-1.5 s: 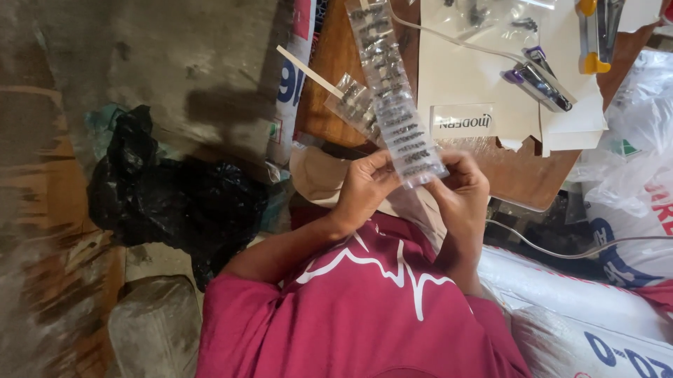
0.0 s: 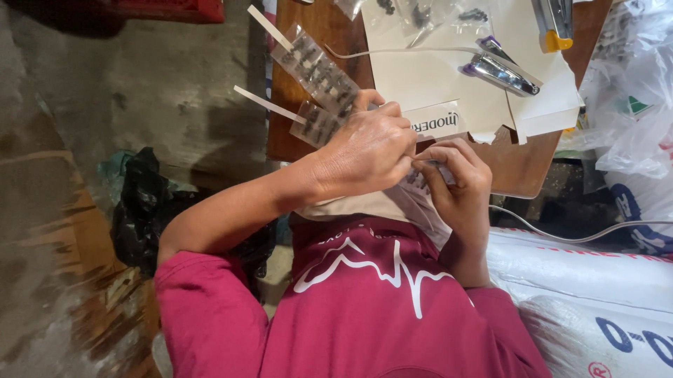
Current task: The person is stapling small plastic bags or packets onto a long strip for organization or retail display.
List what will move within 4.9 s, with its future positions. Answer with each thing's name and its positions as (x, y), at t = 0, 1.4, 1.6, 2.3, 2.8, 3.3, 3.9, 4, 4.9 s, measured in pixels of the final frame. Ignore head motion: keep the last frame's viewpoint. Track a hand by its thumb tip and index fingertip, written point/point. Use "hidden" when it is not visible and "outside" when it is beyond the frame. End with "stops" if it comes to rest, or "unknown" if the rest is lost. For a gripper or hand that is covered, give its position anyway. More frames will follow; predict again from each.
long strip of clear packets with dark contents: (368, 124) (366, 103) (358, 99) (366, 107) (381, 100) (383, 97) stops
left hand: (408, 155)/(403, 159) (383, 101)/(381, 71) (371, 177)/(371, 167) (287, 124)/(280, 98) (321, 123)/(310, 85) (353, 126)/(346, 91) (382, 136)/(377, 96) (384, 135)/(379, 96) (415, 157)/(420, 113)
right hand: (416, 156)/(419, 157) (402, 127)/(447, 84) (409, 120)/(431, 87) unknown

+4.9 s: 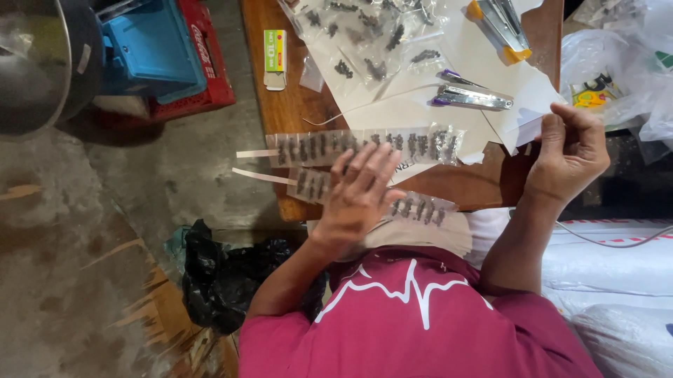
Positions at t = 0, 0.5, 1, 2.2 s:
thin bare white cardboard strip: (370, 103) (370, 103) (370, 103) (397, 167)
left hand: (407, 192)/(397, 153) (432, 188)/(426, 153) (410, 173)/(417, 145) (341, 145)/(342, 130)
right hand: (553, 110)/(557, 107) (553, 113)/(557, 109) (556, 114)/(561, 109) (425, 152)/(426, 123)

